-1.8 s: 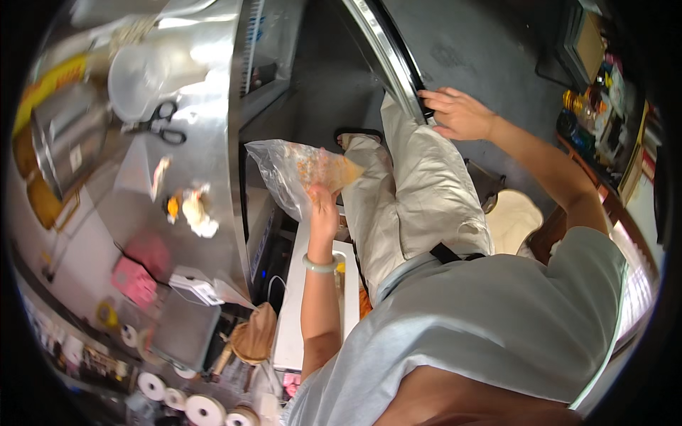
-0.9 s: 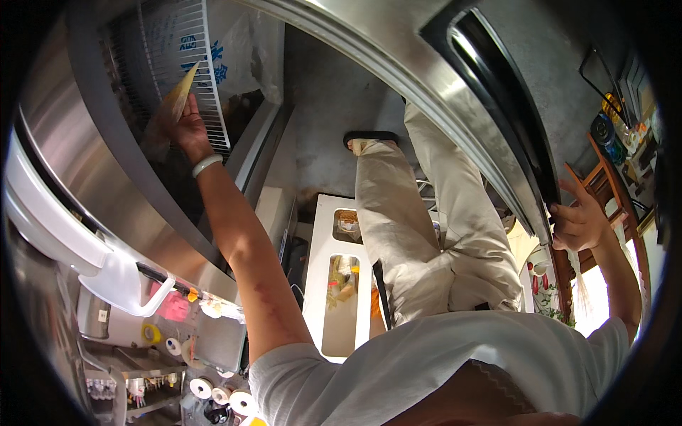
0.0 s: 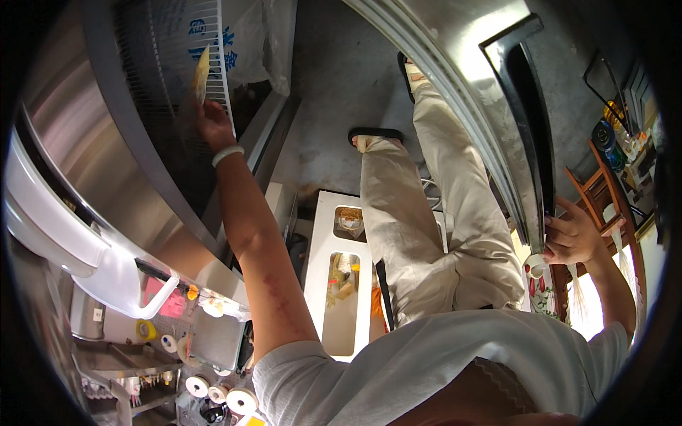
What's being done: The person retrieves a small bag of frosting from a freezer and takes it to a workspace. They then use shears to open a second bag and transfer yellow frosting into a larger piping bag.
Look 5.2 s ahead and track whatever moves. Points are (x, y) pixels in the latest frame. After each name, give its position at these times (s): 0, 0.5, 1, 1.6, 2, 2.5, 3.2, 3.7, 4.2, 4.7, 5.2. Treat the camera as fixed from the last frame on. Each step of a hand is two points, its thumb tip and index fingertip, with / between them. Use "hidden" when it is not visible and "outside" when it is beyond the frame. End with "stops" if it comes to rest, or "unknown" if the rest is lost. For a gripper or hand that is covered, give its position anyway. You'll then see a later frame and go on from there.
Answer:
stainless steel freezer door: (488, 101) (452, 149) (277, 215) hidden hidden hidden hidden hidden hidden hidden hidden
small plump bag of pale yellow frosting: (212, 306) (212, 306) (212, 306) (212, 306) (212, 306) (212, 306) (217, 310) (222, 283) (214, 288) (218, 303) (225, 311)
empty clear piping bag with orange print: (254, 317) (254, 317) (254, 317) (254, 317) (254, 317) (254, 317) (249, 310) (240, 307) (238, 308) (224, 332) (224, 332)
left hand: (195, 105)/(200, 101) (277, 127)/(275, 121) (344, 262)/(338, 249) (310, 296)/(299, 285) (290, 302)/(283, 293) (286, 304)/(279, 296) (261, 308)/(251, 317) (253, 299)/(233, 301) (244, 296)/(233, 295) (233, 315)/(218, 313) (228, 320)/(222, 311)
right hand: (542, 244)/(554, 238) (498, 257)/(509, 244) (347, 269)/(350, 258) (335, 302)/(328, 287) (255, 332)/(246, 322) (226, 327)/(215, 320) (231, 330)/(223, 325) (229, 296)/(206, 292) (225, 303)/(203, 296) (231, 317)/(209, 307) (238, 323)/(217, 314)

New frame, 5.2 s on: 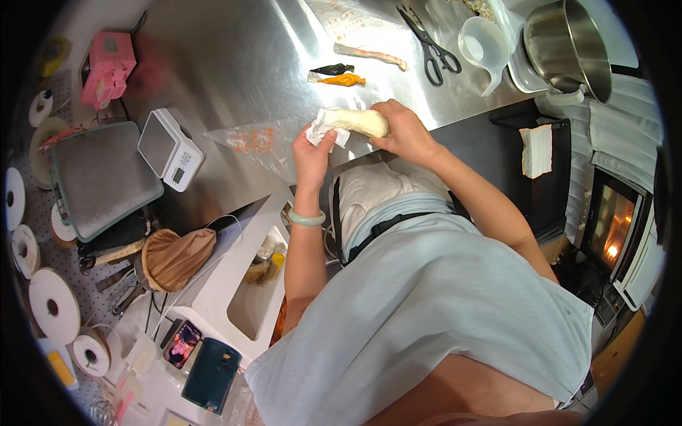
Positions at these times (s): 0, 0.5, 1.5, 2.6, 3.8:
small plump bag of pale yellow frosting: (359, 121) (382, 105) (365, 99) stops
folded white paper napkin: (325, 130) (332, 111) (331, 105) (331, 105) hidden
small clear plastic scrap: hidden hidden hidden (303, 84) (531, 316)
left hand: (336, 131)/(331, 119) (335, 116)/(319, 99) (275, 160)/(258, 146) (299, 88)/(299, 86) (532, 312)/(533, 312)
right hand: (376, 139)/(375, 112) (394, 123)/(394, 97) (361, 128)/(362, 127) (439, 191)/(439, 189) (528, 323)/(535, 317)

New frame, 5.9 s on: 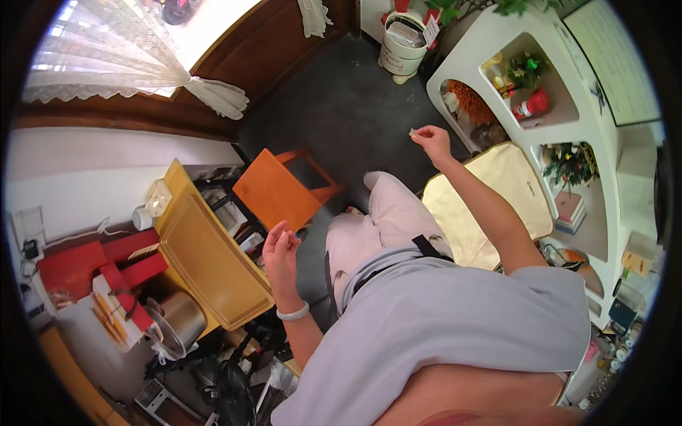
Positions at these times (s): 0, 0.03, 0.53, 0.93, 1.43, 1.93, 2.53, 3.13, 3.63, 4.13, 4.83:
white wiping tissue: hidden hidden hidden hidden hidden hidden (156, 197) (135, 206) (222, 348) (253, 396) (198, 418)
left hand: (282, 234)/(283, 223) (282, 232)/(283, 222) (319, 212)/(322, 211) (336, 208)/(338, 204) (352, 317)/(344, 313) (355, 383)/(349, 381) (298, 391)/(297, 387) (257, 376)/(258, 372) (227, 353)/(227, 339) (257, 392)/(252, 389) outside
right hand: (413, 137)/(417, 135) (408, 127)/(412, 126) (412, 42)/(417, 43) (394, 78)/(394, 76) (313, 177)/(308, 172) (223, 202)/(221, 199) (162, 197)/(157, 187) (137, 200)/(127, 194) (218, 348)/(214, 347) (253, 397)/(252, 397) (201, 422)/(201, 422)

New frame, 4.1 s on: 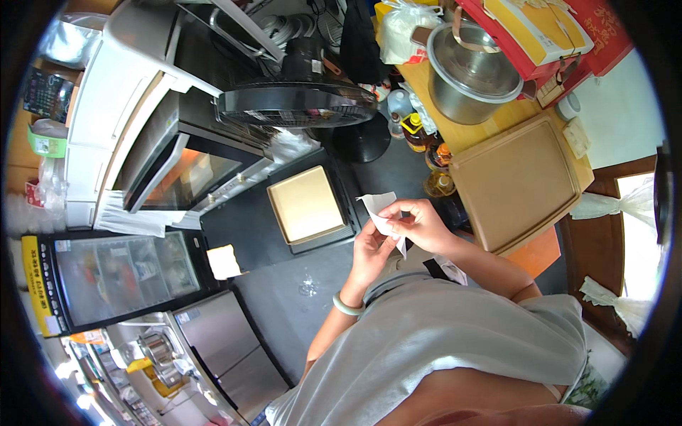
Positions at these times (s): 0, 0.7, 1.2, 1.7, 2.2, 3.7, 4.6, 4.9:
white wiping tissue: (384, 215) (326, 48) outside outside outside (240, 6) (245, 8) hidden
left hand: (400, 233)/(396, 215) (288, 106)/(275, 103) (217, 151)/(220, 152) (218, 167)/(224, 170) (223, 164)/(228, 166) (222, 168)/(240, 170) (226, 160)/(242, 162) (231, 162)/(243, 166)
right hand: (391, 225)/(383, 215) (296, 44)/(294, 44) outside outside outside/(241, 1) (240, 5)/(240, 5) (247, 6)/(247, 5) outside

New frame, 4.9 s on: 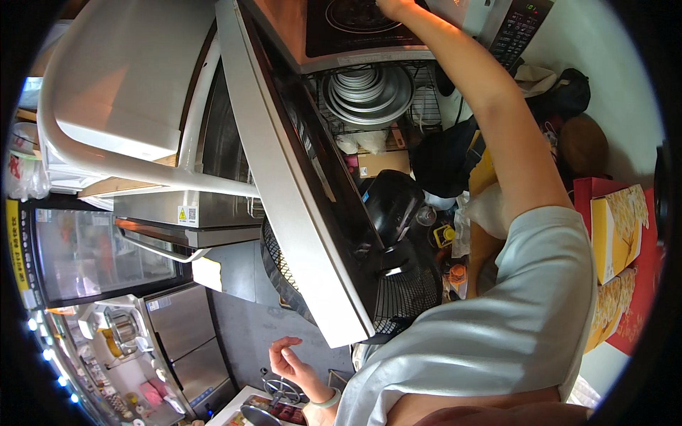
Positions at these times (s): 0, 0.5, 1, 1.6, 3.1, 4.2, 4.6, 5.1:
white wiping tissue: hidden hidden hidden (466, 152) (303, 392) outside outside outside
left hand: (280, 346)/(289, 341) (287, 340)/(295, 337) (289, 350)/(297, 349) (274, 366)/(282, 364) (292, 413)/(296, 410) outside outside outside
right hand: (379, 1)/(380, 3) (339, 21)/(337, 22) (422, 12)/(417, 11) (479, 150)/(471, 138) (310, 386)/(296, 385) outside outside outside

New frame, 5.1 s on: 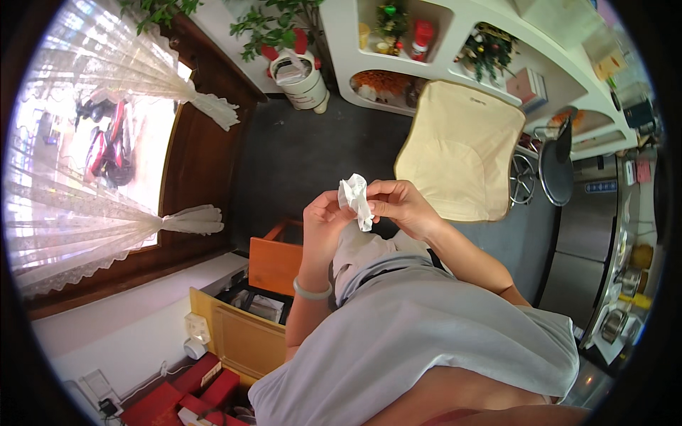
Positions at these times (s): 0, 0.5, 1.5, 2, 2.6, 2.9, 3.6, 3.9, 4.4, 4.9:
white wiping tissue: (356, 200) (277, 163) hidden hidden hidden hidden hidden hidden hidden hidden
left hand: (355, 207)/(352, 194) (274, 173)/(264, 166) (304, 193)/(304, 193) (333, 187)/(329, 175) (538, 254)/(542, 241) (565, 259)/(570, 249) (611, 227)/(614, 220) (607, 212)/(608, 205) (616, 231)/(616, 224) (617, 230)/(618, 225)
right hand: (369, 204)/(359, 199) (284, 147)/(282, 146) (352, 119)/(349, 115) (454, 251)/(461, 246) (451, 348)/(453, 351) (508, 322)/(510, 325) (577, 305)/(578, 306) (597, 304)/(598, 305) (601, 305)/(601, 305) (593, 313)/(596, 313)

